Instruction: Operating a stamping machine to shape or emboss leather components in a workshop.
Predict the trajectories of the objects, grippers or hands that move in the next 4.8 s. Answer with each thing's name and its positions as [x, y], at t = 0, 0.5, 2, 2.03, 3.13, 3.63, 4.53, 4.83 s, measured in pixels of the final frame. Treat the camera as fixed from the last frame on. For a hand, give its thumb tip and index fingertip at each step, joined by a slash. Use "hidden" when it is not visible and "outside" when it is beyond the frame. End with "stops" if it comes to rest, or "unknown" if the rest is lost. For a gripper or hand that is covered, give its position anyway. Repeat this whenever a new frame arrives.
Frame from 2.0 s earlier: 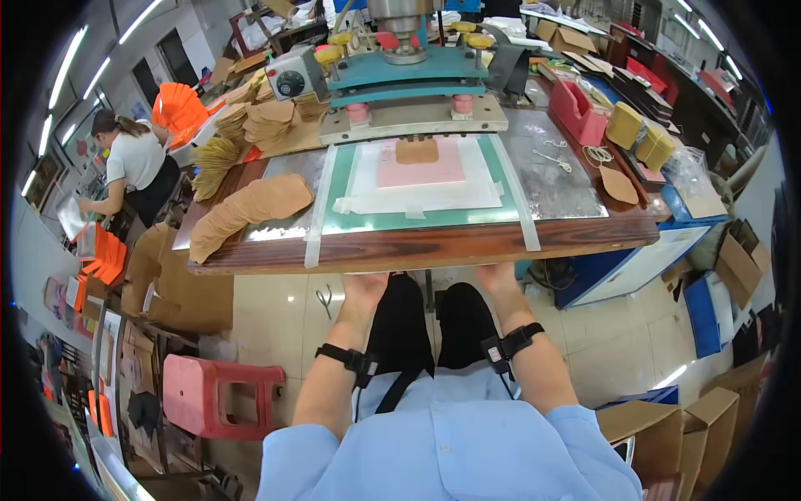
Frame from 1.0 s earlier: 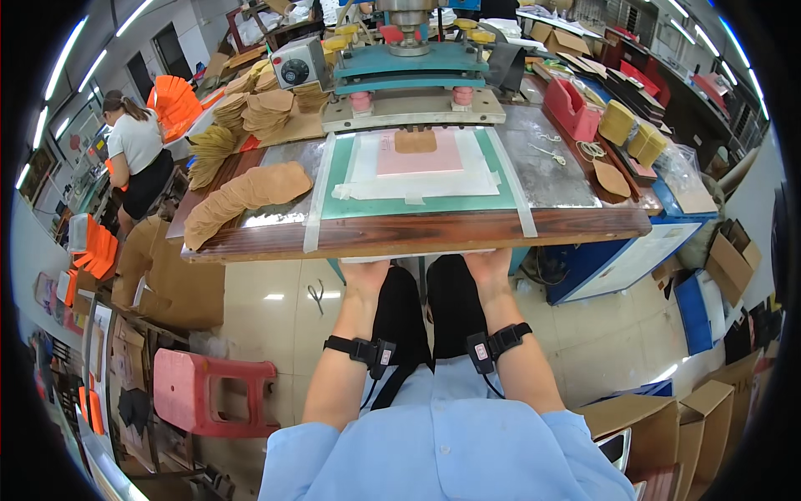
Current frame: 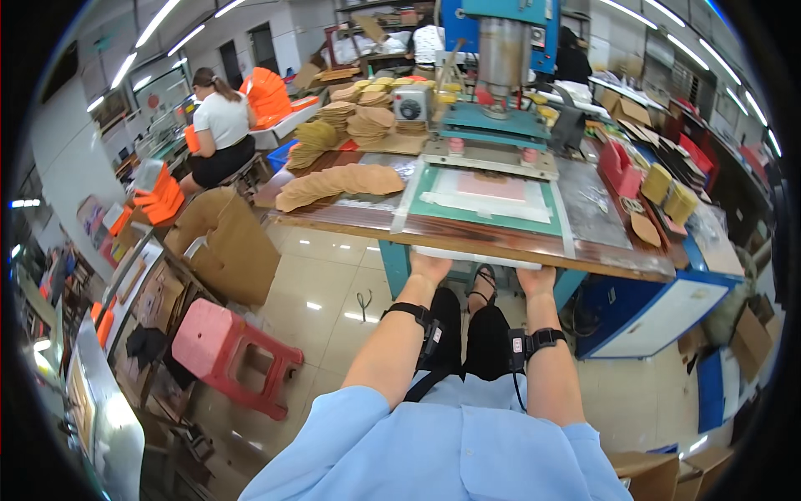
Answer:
tan leather piece: [491, 177] [491, 177] [491, 177] [491, 177] [491, 177] [491, 177] [439, 204] [395, 193]
left hand: [422, 231]/[434, 221] [424, 229]/[435, 221] [415, 227]/[431, 220] [415, 227]/[431, 220] [413, 227]/[429, 218] [441, 262]/[457, 271] [437, 188]/[439, 189] [374, 179]/[367, 153]
right hand: [548, 248]/[540, 238] [545, 248]/[536, 237] [542, 251]/[533, 236] [542, 251]/[533, 236] [540, 251]/[531, 236] [524, 282]/[508, 286] [483, 230]/[474, 215] [581, 219]/[577, 215]

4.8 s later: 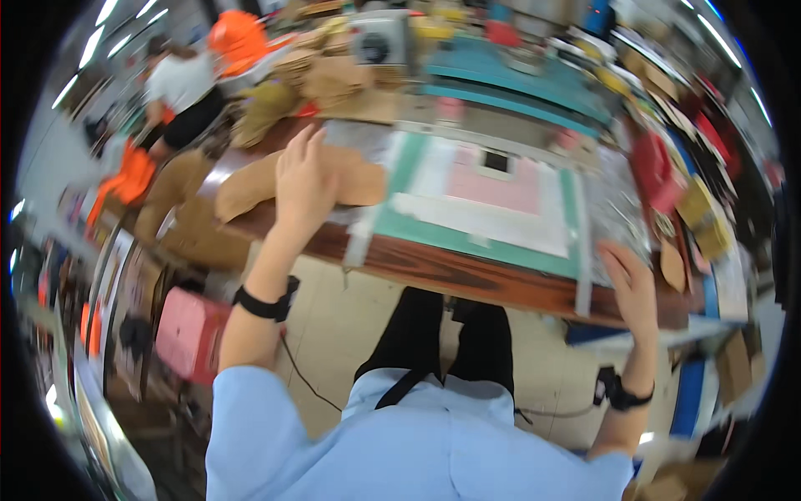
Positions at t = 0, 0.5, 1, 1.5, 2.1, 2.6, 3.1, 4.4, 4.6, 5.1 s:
tan leather piece: [359, 182] [359, 182] [306, 138] [297, 139] stops
fanned pile of tan leather pieces: [269, 178] [296, 170] [277, 149] [263, 147] stops
tan leather piece: hidden hidden hidden hidden [668, 258] [669, 256] [500, 201] [493, 164] stops
left hand: [328, 169]/[315, 135] [246, 177]/[226, 171] [257, 157]/[246, 141] [311, 211]/[313, 191] [488, 258]/[496, 248] [492, 260]/[497, 252] [471, 246]/[479, 231] [494, 211]/[485, 172] [490, 210]/[484, 173] [478, 202]/[472, 171]
right hand: [606, 259]/[601, 248] [399, 243]/[387, 205] [316, 182]/[318, 159] [486, 236]/[483, 221] [658, 269]/[659, 270] [664, 265]/[665, 265] [509, 230]/[506, 219] [500, 207]/[503, 180] [502, 204]/[502, 184] [526, 200]/[510, 183]

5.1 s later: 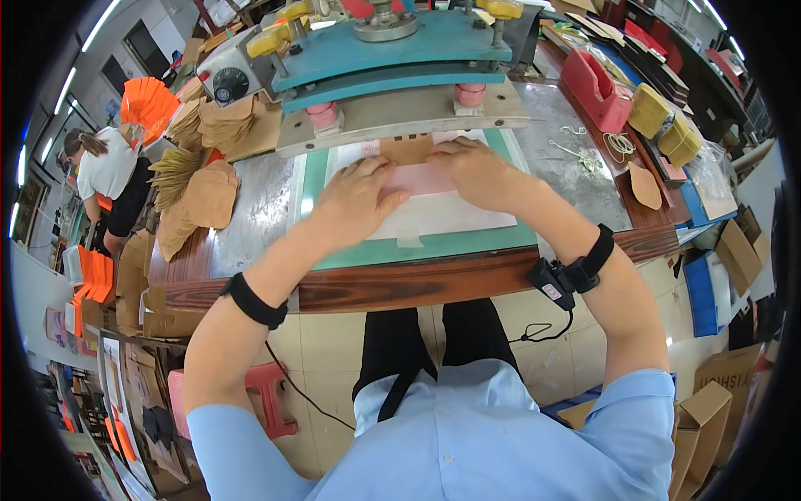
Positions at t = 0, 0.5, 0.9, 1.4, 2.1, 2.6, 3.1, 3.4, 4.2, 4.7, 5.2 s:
left hand: [403, 197]/[390, 164] [399, 193]/[389, 163] [395, 191]/[387, 162] [394, 190]/[388, 164] [389, 188]/[385, 162] [416, 392]/[423, 381] [363, 260]/[386, 249] [343, 262]/[356, 240] [399, 342]/[403, 331] [409, 200]/[396, 161] [399, 198]/[388, 164]
right hand: [458, 173]/[435, 161] [459, 173]/[434, 158] [460, 171]/[439, 157] [457, 174]/[435, 158] [456, 174]/[437, 155] [524, 362]/[493, 351] [514, 228]/[498, 222] [519, 232]/[501, 218] [526, 291]/[509, 277] [440, 192]/[434, 162] [439, 190]/[431, 162]

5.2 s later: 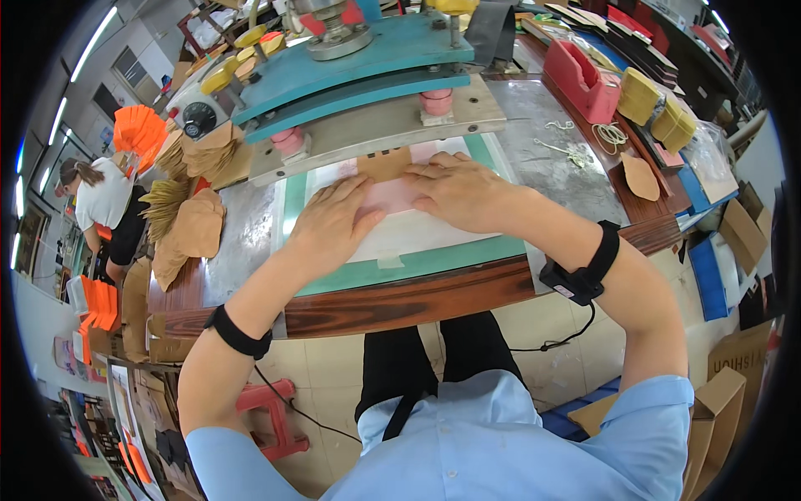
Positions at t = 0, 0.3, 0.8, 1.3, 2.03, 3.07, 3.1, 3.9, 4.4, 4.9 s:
white press lever bar: hidden hidden hidden [411, 289] [403, 275] [397, 267] stops
left hand: [380, 216]/[367, 181] [381, 215]/[367, 182] [392, 303]/[381, 263] [344, 288]/[362, 280] [316, 271]/[328, 249] stops
right hand: [421, 204]/[411, 175] [427, 194]/[412, 175] [459, 258]/[442, 241] [508, 243]/[494, 241] [510, 230]/[491, 211] stops

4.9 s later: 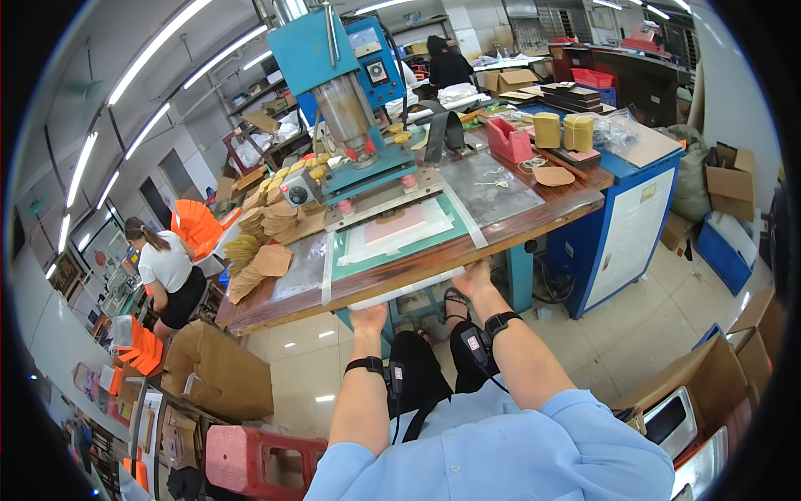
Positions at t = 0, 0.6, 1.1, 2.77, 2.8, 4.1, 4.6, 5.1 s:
tan leather piece: [390, 215] [390, 215] [390, 215] [353, 247] [351, 248] [282, 291] stops
small stack of tan leather pieces: [553, 175] [553, 175] [553, 175] [553, 175] [553, 175] [533, 159] [491, 186] [490, 185]
left hand: [352, 294]/[360, 279] [352, 295]/[359, 280] [351, 294]/[360, 279] [344, 247]/[349, 249] [340, 249]/[344, 250] [346, 271]/[345, 264] stops
right hand: [475, 248]/[461, 240] [474, 249]/[462, 240] [474, 250]/[461, 241] [380, 263]/[368, 248] [387, 260]/[377, 245] [545, 164]/[543, 161] [496, 196]/[505, 197] [504, 198]/[508, 201]

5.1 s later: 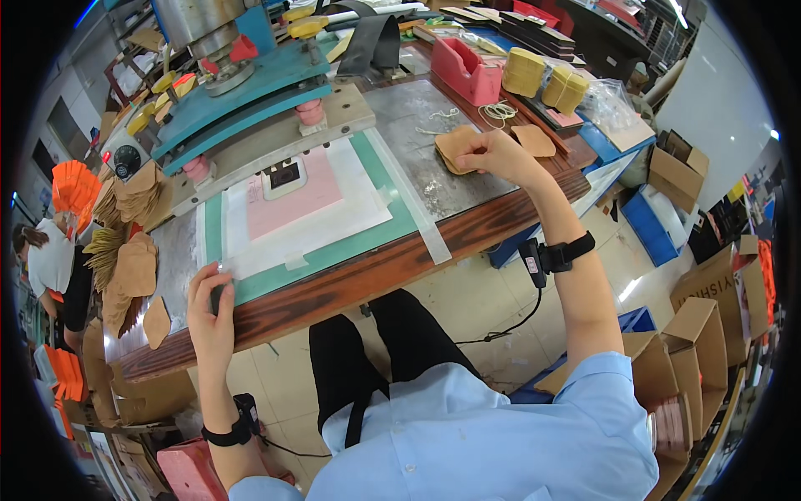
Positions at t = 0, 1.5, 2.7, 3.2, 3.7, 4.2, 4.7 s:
tan leather piece: [459, 143] [282, 182] [282, 180] stops
left hand: [228, 289]/[227, 281] [300, 228]/[273, 197] [289, 229]/[270, 198] [282, 222]/[271, 199] [280, 221]/[273, 201] [270, 274]/[269, 255] [262, 296]/[279, 282]
right hand: [461, 161]/[463, 163] [310, 219]/[299, 195] [329, 196]/[312, 185] [335, 190]/[314, 184] [332, 190]/[314, 186] [379, 266]/[355, 261] [413, 223]/[395, 224]

